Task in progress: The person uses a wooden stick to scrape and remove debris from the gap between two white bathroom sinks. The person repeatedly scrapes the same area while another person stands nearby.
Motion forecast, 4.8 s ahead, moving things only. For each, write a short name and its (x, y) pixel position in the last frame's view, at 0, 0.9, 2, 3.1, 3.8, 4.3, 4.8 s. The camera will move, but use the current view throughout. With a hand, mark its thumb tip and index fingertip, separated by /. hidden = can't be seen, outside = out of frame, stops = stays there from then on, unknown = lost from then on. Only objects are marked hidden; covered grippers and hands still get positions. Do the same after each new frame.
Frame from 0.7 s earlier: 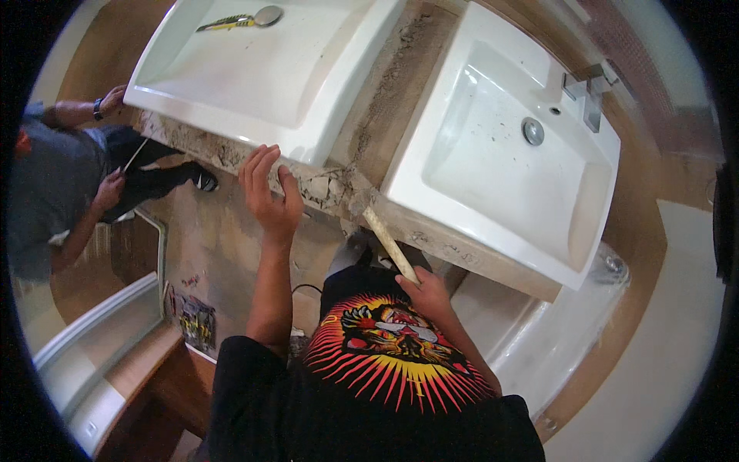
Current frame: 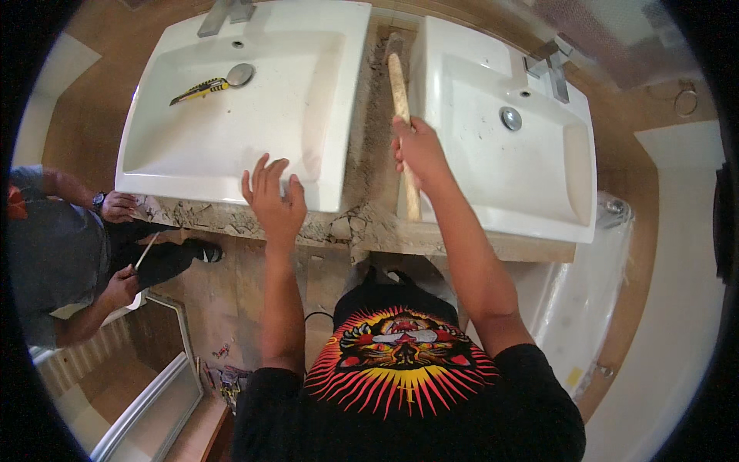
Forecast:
hammer with wooden handle: (402, 113) (395, 59) (388, 93) (385, 97) (379, 101) (385, 122) (386, 87)
right hand: (395, 120)/(394, 133) (386, 59)/(388, 57) (383, 87)/(390, 80) (382, 94)/(382, 91) (378, 94)/(383, 92) (385, 117)/(379, 123) (378, 77)/(384, 78)

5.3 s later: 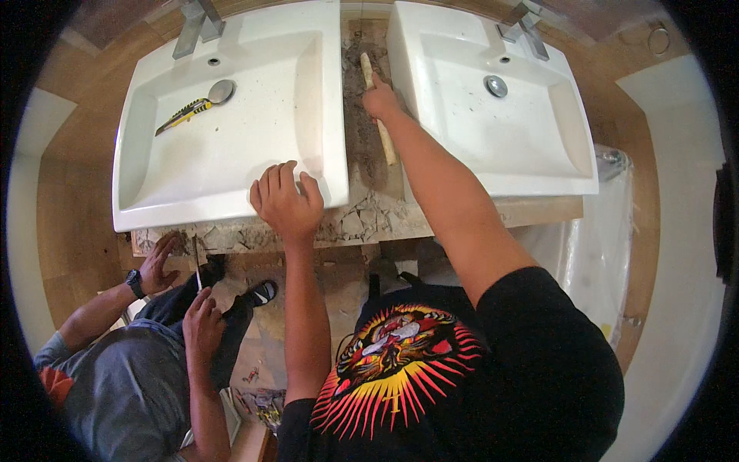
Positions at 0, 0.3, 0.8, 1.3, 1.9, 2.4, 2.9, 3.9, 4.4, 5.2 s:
hammer with wooden handle: (375, 97) (375, 126) (381, 129) (376, 92) (383, 125) (376, 109) (371, 118) (369, 110) (374, 90) (373, 92)
left hand: (301, 176)/(291, 164) (300, 174)/(292, 163) (317, 190)/(307, 173) (337, 205)/(313, 178) (339, 205)/(314, 178) (340, 205)/(315, 178) (334, 202)/(312, 178) (304, 189)/(292, 170) (317, 207)/(298, 174) (308, 215)/(293, 180)
right hand: (368, 90)/(374, 72) (368, 125)/(374, 104) (376, 122)/(380, 103) (372, 87)/(374, 70) (376, 122)/(387, 122) (365, 107)/(374, 119) (370, 123)/(371, 145) (367, 97)/(376, 117) (373, 88)/(371, 118) (374, 93)/(366, 121)

